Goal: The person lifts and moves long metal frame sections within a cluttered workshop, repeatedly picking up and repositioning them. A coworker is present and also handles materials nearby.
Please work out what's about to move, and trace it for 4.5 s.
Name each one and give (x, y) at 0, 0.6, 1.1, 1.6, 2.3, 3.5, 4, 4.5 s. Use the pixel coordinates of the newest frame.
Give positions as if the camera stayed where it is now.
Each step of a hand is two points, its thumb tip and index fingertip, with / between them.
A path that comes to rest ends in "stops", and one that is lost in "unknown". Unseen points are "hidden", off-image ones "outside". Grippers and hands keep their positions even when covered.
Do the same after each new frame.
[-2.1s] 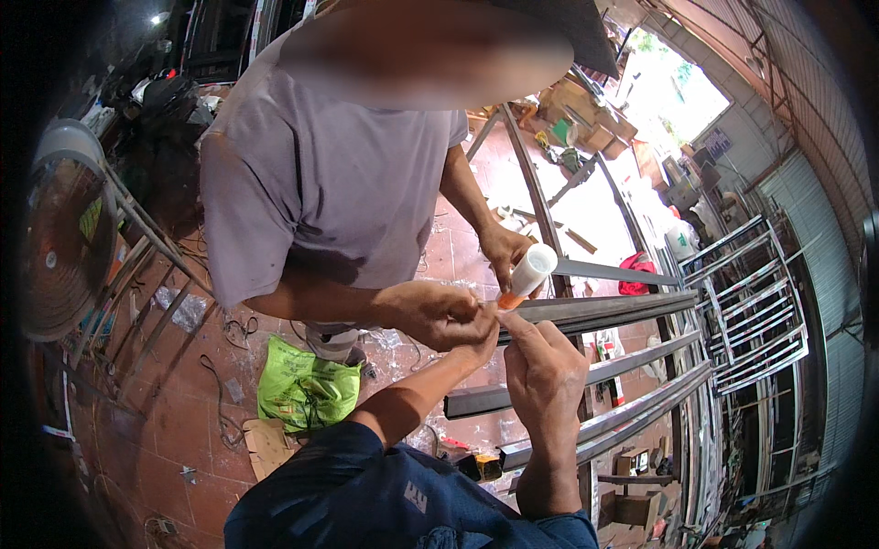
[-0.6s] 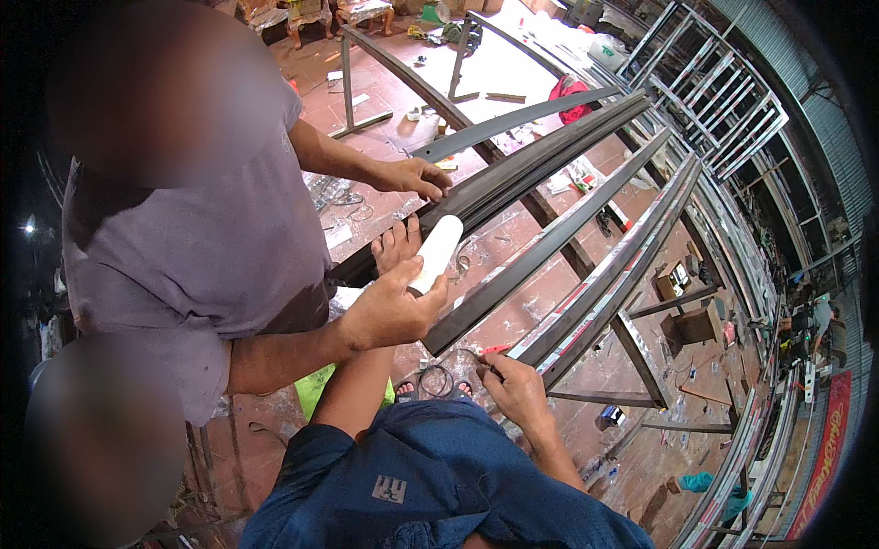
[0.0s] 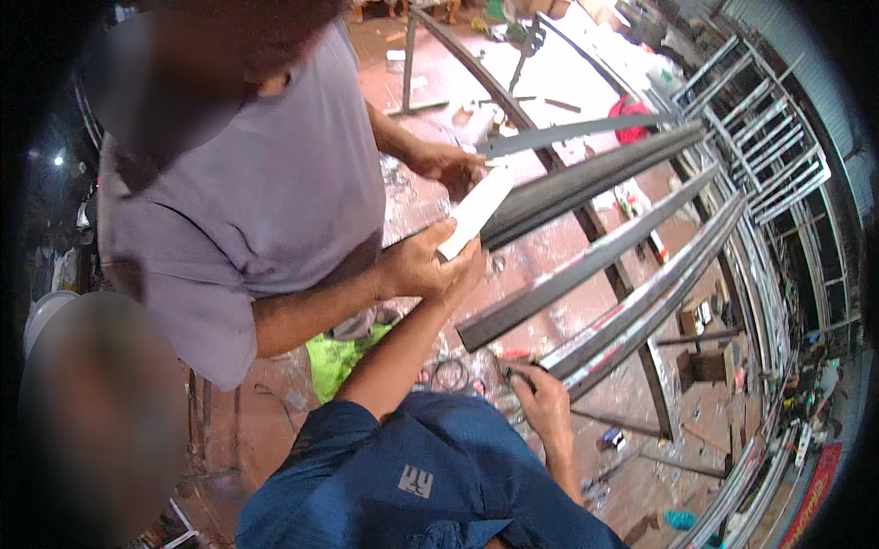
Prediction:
left hand: (476, 250)/(473, 212) (485, 243)/(469, 214) (279, 276)/(282, 279) (220, 198)/(218, 189) (200, 164)/(188, 146) (392, 361)/(388, 364) (372, 382)/(368, 383) (295, 345)/(294, 346)
right hand: (514, 378)/(518, 368) (540, 365)/(540, 356) (592, 335)/(596, 332) (610, 316)/(624, 309) (603, 326)/(615, 317) (607, 330)/(621, 322) (613, 333)/(625, 326) (602, 279)/(617, 274)

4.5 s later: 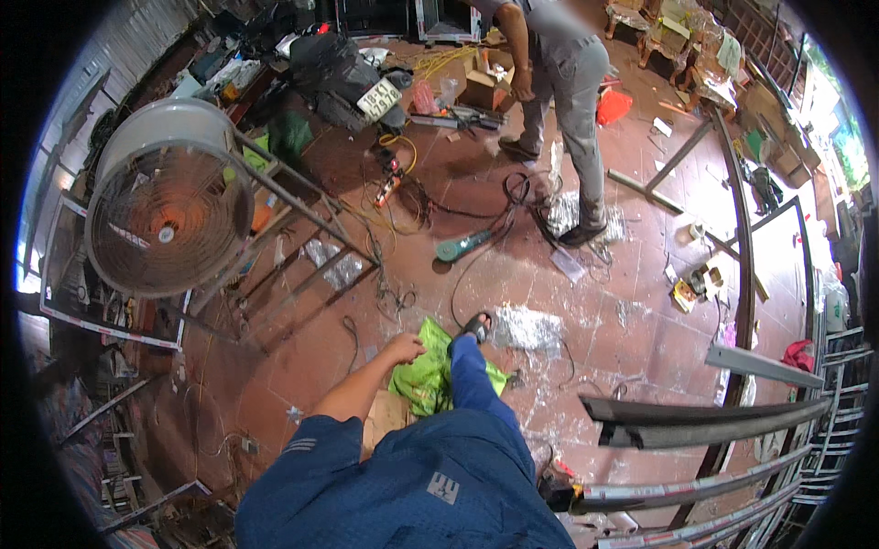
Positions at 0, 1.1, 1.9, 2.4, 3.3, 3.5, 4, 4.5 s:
left hand: (426, 352)/(422, 348) (359, 237)/(355, 243) (407, 163)/(407, 165) (482, 40)/(475, 27) (384, 194)/(378, 200) (383, 176)/(377, 177) (364, 40)/(353, 40) (350, 50)/(338, 37)
right hand: (684, 522)/(692, 522) (590, 155)/(587, 165) (531, 284)/(527, 290) (544, 281)/(541, 287) (543, 217)/(544, 223) (523, 167)/(526, 173) (508, 132)/(506, 137) (471, 83)/(471, 89)

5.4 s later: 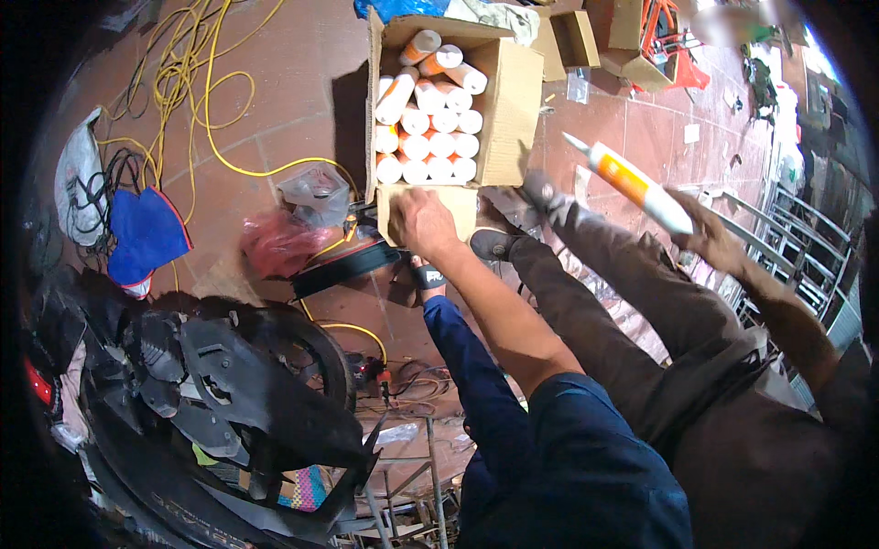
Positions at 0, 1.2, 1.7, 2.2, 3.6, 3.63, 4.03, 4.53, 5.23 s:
right hand: (396, 211)/(400, 197) (403, 240)/(400, 201) (423, 328)/(426, 296) (407, 336)/(418, 308) (390, 386)/(397, 357) (384, 396)/(389, 365) (378, 475)/(354, 452) (477, 466)/(494, 458) (541, 465)/(539, 437)

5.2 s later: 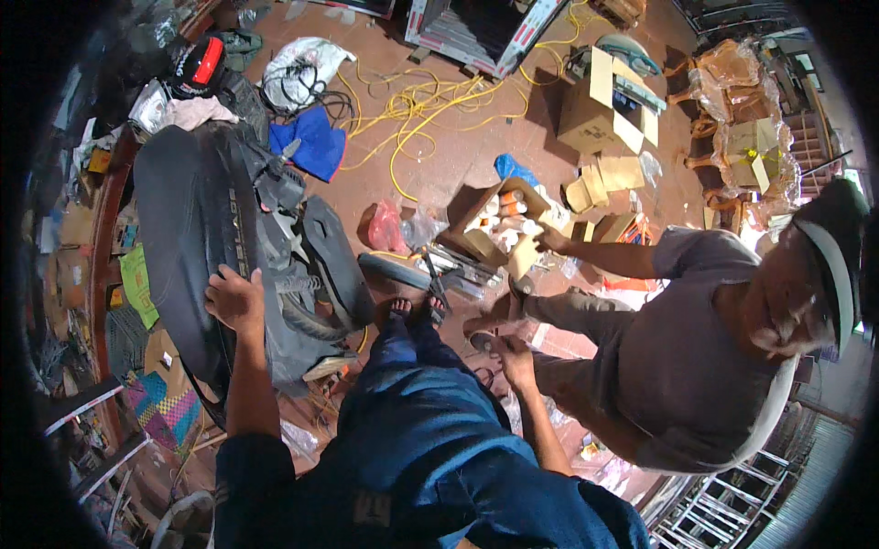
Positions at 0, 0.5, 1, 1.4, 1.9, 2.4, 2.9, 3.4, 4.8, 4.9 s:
left hand: (253, 273)/(221, 271) (255, 271)/(225, 267) (250, 278)/(218, 263) (247, 276)/(221, 259) (238, 267)/(210, 253) (232, 261)/(208, 258) (390, 250)/(381, 251) (581, 286)/(576, 285) (634, 287)/(629, 283) (629, 294)/(624, 292)
right hand: (495, 339)/(495, 336) (518, 324)/(529, 301) (480, 438)/(476, 440) (495, 309)/(526, 284) (423, 472)/(424, 475) (454, 508)/(457, 499) (488, 417)/(487, 415) (560, 424)/(557, 420) (547, 393)/(541, 387) (546, 378)/(540, 372)

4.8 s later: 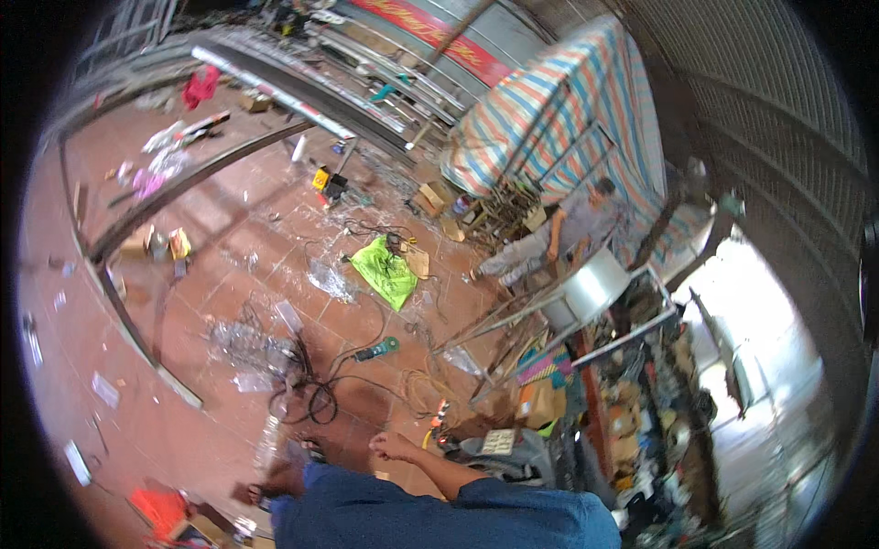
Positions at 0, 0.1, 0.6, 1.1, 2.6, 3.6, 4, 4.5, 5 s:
small utility blade: hidden hidden hidden hidden (320, 477) hidden hidden (392, 441) hidden
left hand: (211, 527)/(207, 525) (218, 520)/(214, 518) (227, 512)/(224, 515) (186, 540)/(190, 548) (144, 484)/(146, 484) (251, 405)/(246, 407) (258, 416)/(249, 421) (296, 347)/(285, 349) (327, 319)/(316, 324)
right hand: (369, 445)/(369, 448) (367, 458)/(368, 462) (387, 443)/(388, 451) (370, 422)/(374, 424) (318, 490)/(322, 494) (392, 513)/(389, 516) (416, 530)/(412, 536) (404, 428)/(398, 432) (423, 411)/(422, 413)

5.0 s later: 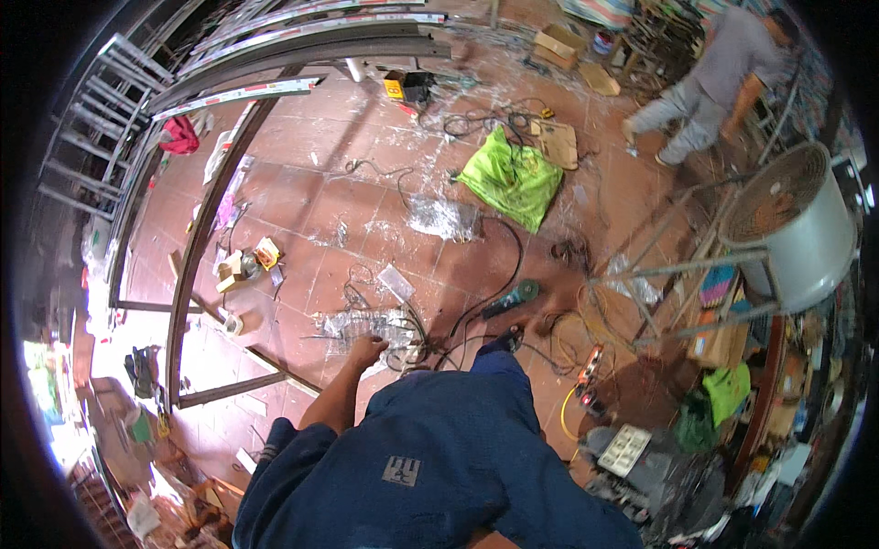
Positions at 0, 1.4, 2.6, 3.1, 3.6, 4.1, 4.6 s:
left hand: (393, 341)/(387, 343) (500, 121)/(494, 126) (503, 81)/(497, 89) (484, 46)/(480, 53) (520, 47)/(524, 57) (513, 52)/(517, 61) outside/(443, 9)
right hand: (532, 420)/(530, 424) (616, 239)/(615, 247) (584, 63)/(587, 67) (539, 19)/(543, 21) (501, 9)/(506, 9) (455, 8)/(457, 12) (405, 3)/(404, 15)

